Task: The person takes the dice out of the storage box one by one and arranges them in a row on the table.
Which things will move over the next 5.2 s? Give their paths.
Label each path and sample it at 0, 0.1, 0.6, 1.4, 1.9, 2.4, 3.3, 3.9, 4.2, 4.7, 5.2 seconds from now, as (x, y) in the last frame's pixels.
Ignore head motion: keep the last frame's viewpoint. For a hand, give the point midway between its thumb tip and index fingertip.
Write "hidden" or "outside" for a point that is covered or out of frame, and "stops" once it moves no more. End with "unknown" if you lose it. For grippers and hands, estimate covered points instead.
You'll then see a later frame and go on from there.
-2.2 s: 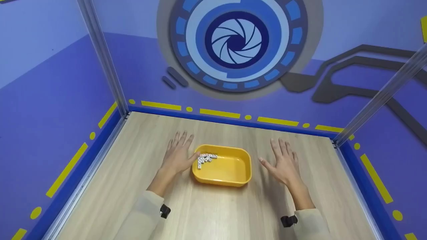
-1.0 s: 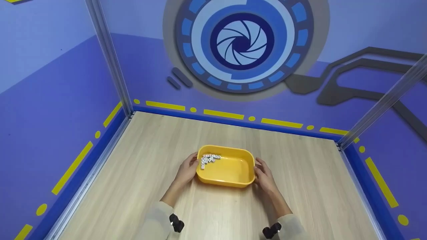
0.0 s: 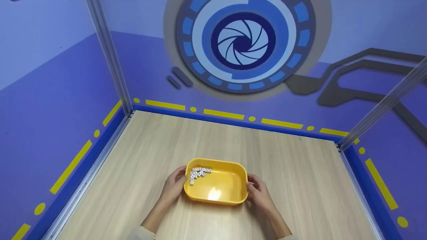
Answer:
yellow plastic storage box: (216, 181) (216, 181) (216, 181) (210, 178) (204, 175) stops
left hand: (190, 172) (190, 172) (189, 172) (185, 168) (179, 166) stops
right hand: (247, 180) (247, 180) (247, 180) (242, 177) (235, 174) (232, 161) (198, 166) (197, 170) stops

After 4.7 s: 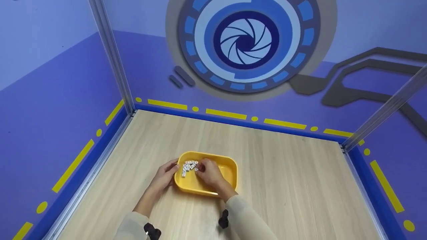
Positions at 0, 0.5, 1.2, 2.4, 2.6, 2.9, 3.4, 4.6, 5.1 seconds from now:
small white die: (196, 169) (197, 169) (204, 160) (250, 173) (250, 173) (249, 174) (250, 173) hidden (250, 174)
right hand: (199, 172) (199, 171) (207, 162) (252, 175) (252, 175) (252, 176) (252, 176) (234, 160) (208, 162)

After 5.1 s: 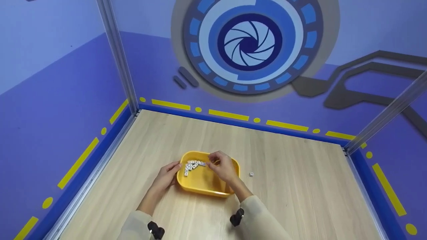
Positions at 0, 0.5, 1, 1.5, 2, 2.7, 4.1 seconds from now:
small white die: hidden hidden (205, 164) (204, 169) (203, 170) (218, 163) (256, 175)
right hand: (211, 162) (207, 167) (206, 169) (207, 172) (206, 173) (220, 166) (258, 177)

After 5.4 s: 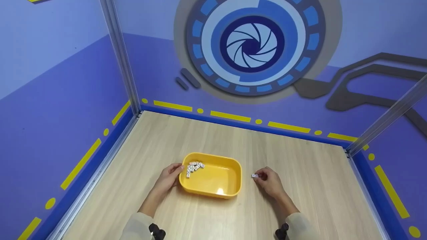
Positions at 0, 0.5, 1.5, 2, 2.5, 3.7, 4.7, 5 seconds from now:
right hand: (257, 178) (257, 178) (256, 176) (256, 177) (256, 176) (207, 164) (205, 170) (205, 169)

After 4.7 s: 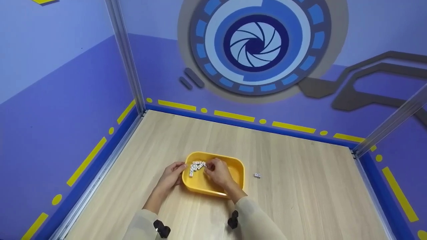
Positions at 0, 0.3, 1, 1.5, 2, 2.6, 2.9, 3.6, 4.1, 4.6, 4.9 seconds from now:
small white die: hidden (206, 165) (206, 170) (207, 171) (207, 170) (206, 170) (206, 170) (204, 171) (245, 167) (266, 174) (265, 176)
right hand: (208, 169) (209, 168) (209, 173) (209, 173) (208, 173) (208, 173) (209, 173) (208, 174) (247, 170) (268, 176) (267, 179)

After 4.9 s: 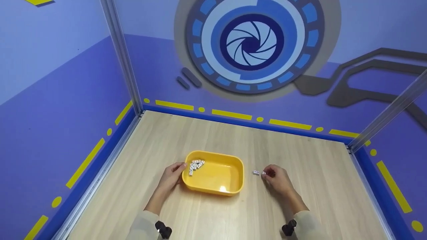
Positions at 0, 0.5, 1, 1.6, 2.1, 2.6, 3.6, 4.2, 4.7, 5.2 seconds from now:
right hand: (265, 175) (263, 175) (262, 175) (262, 176) (262, 175) (261, 175) (220, 163) (195, 169) (194, 175) (194, 176)

